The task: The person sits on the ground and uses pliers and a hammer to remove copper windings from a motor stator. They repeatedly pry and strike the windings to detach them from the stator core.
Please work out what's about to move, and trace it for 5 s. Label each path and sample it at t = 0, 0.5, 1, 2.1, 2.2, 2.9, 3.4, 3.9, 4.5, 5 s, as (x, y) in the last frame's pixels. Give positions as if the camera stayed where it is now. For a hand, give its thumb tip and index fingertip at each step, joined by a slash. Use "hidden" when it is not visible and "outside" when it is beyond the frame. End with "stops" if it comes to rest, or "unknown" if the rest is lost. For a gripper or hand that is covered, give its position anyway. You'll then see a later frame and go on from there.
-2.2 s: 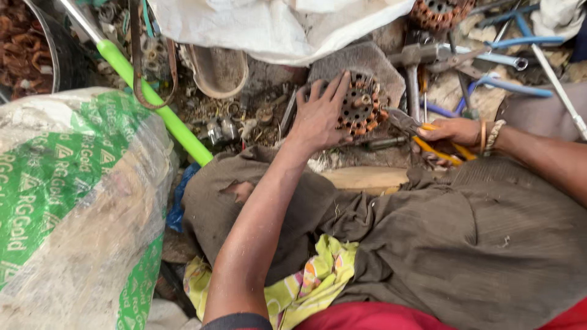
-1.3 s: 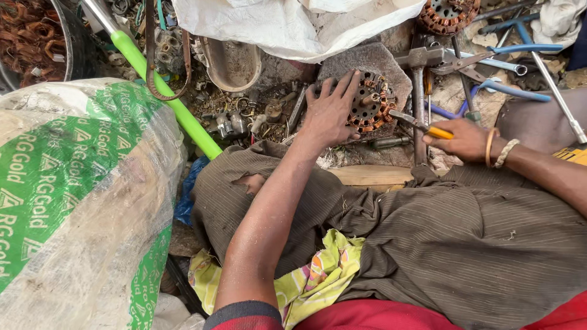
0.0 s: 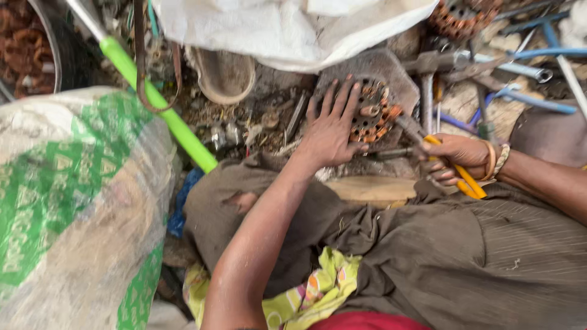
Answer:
yellow-handled pliers: (435, 152) (438, 160) (430, 159) (443, 127) (450, 122) (441, 135) (434, 126) (442, 139) (428, 148) (439, 148)
left hand: (368, 147)/(356, 83) (358, 132)/(348, 89) (352, 88)/(339, 109) (349, 105)/(336, 96) (350, 101)/(337, 91) (350, 107)/(341, 93) (352, 101)/(336, 90) (351, 102)/(333, 93) (365, 81)/(353, 96) (355, 136)/(348, 86)
right hand: (416, 159)/(427, 167) (433, 180)/(440, 169) (434, 173)/(428, 164) (445, 138)/(456, 123) (450, 135)/(457, 123) (435, 145)/(442, 136) (434, 136)/(432, 118) (432, 137)/(446, 151) (438, 161)/(428, 146) (446, 161)/(444, 143)

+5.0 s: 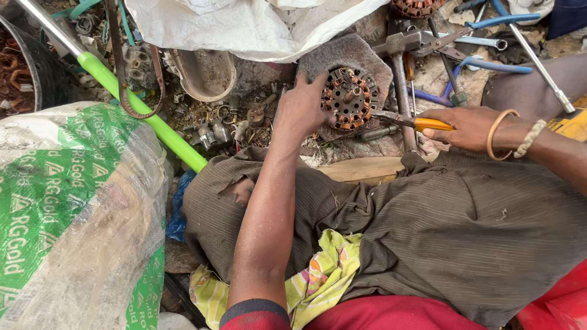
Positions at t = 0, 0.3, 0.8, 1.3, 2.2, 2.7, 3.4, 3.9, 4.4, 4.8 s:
yellow-handled pliers: (418, 123) (412, 122) (413, 122) (407, 113) (424, 105) (410, 135) (468, 91) (410, 127) (410, 114) (409, 113)
left hand: (336, 120)/(323, 72) (333, 125)/(322, 74) (330, 126)/(317, 82) (329, 123)/(309, 74) (333, 119)/(308, 73) (381, 116)/(354, 104) (284, 90)/(273, 61) (330, 135)/(325, 62) (341, 138)/(321, 67) (338, 133)/(319, 66)
right hand: (426, 135)/(423, 118) (424, 132)/(428, 118) (417, 129)/(417, 120) (401, 130)/(401, 95) (428, 104)/(425, 88) (400, 144)/(396, 129) (440, 109)/(439, 97) (414, 142)/(412, 125) (405, 124)/(421, 129) (403, 119)/(409, 113)

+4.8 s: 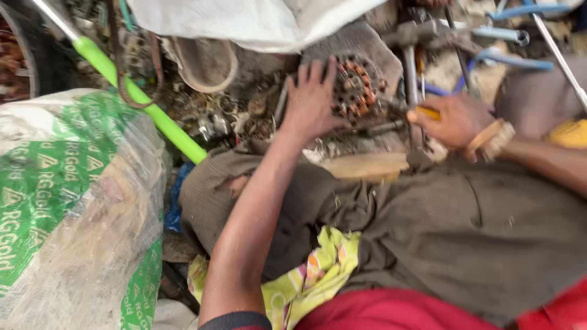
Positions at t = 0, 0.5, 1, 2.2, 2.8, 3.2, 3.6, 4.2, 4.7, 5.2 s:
yellow-handled pliers: (420, 112) (416, 112) (413, 116) (420, 129) (435, 104) (455, 123) (417, 131) (419, 122) (408, 126) (410, 119)
left hand: (346, 129)/(331, 60) (348, 133)/(327, 62) (348, 133)/(332, 62) (352, 131)/(332, 65) (353, 130)/(335, 64) (358, 92)/(337, 82) (333, 60)/(323, 74) (344, 103)/(316, 80) (335, 117)/(315, 80) (337, 115)/(312, 78)
right hand: (414, 118)/(421, 112) (429, 126)/(430, 120) (401, 125)/(416, 120) (412, 128)/(413, 148) (446, 107)/(437, 94) (461, 142)/(470, 124) (418, 145)/(414, 123) (419, 132)/(437, 110) (409, 118)/(407, 108) (403, 130)/(405, 119)

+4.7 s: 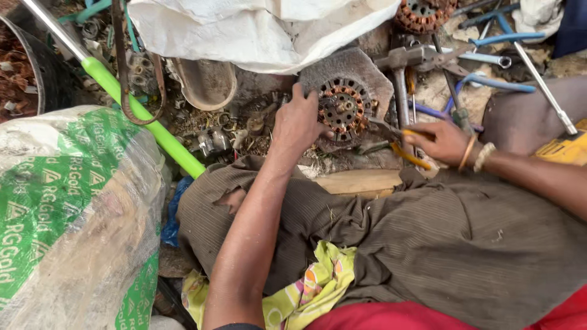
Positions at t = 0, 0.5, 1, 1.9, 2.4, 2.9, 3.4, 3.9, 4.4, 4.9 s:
round motor stator with copper windings: (344, 107) (345, 103) (346, 104) (347, 110) (347, 110) (347, 110) (354, 110) (352, 106) (368, 108) (356, 103)
yellow-handled pliers: (404, 141) (401, 134) (391, 131) outside (374, 275) (464, 157) (522, 156) (576, 105) (556, 107) (485, 103)
long screwdriver with amber handle: (413, 93) (413, 93) (413, 93) (413, 93) (413, 93) (413, 93) (413, 93) (413, 93) (427, 88) (443, 82)
left hand: (332, 133)/(312, 98) (334, 131)/(309, 96) (334, 128)/(311, 95) (382, 160)/(350, 134) unknown
right hand: (405, 134)/(402, 123) (400, 144)/(401, 133) (419, 131)/(420, 129) (393, 169)/(389, 153) (436, 147)/(429, 134) (465, 108)/(463, 104) (472, 130)/(469, 114) (489, 104)/(494, 91) (421, 105)/(432, 94) (453, 93)/(463, 88)

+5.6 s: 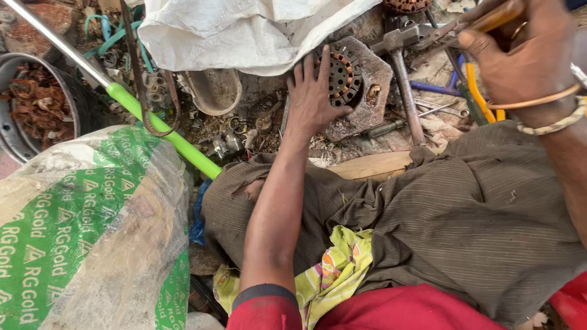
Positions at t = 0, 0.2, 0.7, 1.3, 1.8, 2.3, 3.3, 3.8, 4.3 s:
round motor stator with copper windings: (334, 76) (342, 80) (339, 84) (338, 84) (338, 87) (336, 80) (344, 84) (343, 86) (349, 83)
long screwdriver with amber handle: (463, 31) (483, 33) (435, 84) (428, 98) (424, 106) (377, 74) (440, 88) (422, 66) (448, 93)
left hand: (355, 112)/(326, 41) (358, 116)/(331, 47) (357, 125)/(327, 55) (354, 127)/(328, 54) (353, 125)/(327, 55) (354, 120)/(326, 55) (367, 115)/(320, 67) (367, 117)/(321, 67) (374, 113)/(326, 61)
right hand: (464, 37)/(487, 21) (491, 31)/(509, 17) (456, 89)/(461, 78) (458, 96)/(458, 92) (449, 110)/(444, 112) (396, 88)/(416, 77) (455, 88)/(456, 89) (428, 77)/(446, 62) (464, 96)/(472, 94)

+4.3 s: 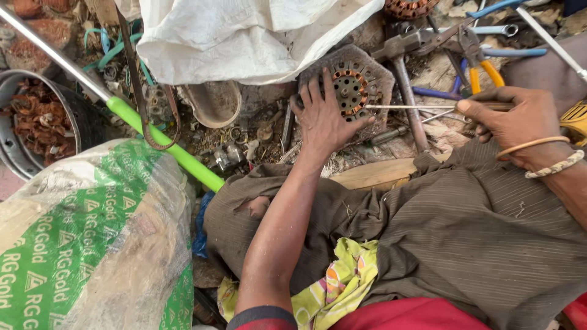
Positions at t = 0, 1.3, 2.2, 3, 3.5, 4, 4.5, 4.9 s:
long screwdriver with amber handle: (449, 107) (439, 113) (458, 100) (448, 99) (403, 90) (458, 91) (445, 89) (388, 102)
right hand: (465, 105)/(473, 102) (450, 116)/(455, 119) (475, 104)/(496, 102) (461, 104)/(475, 98) (427, 101)/(432, 87) (477, 96)/(492, 94) (451, 91)/(463, 86) (405, 112)/(409, 108)

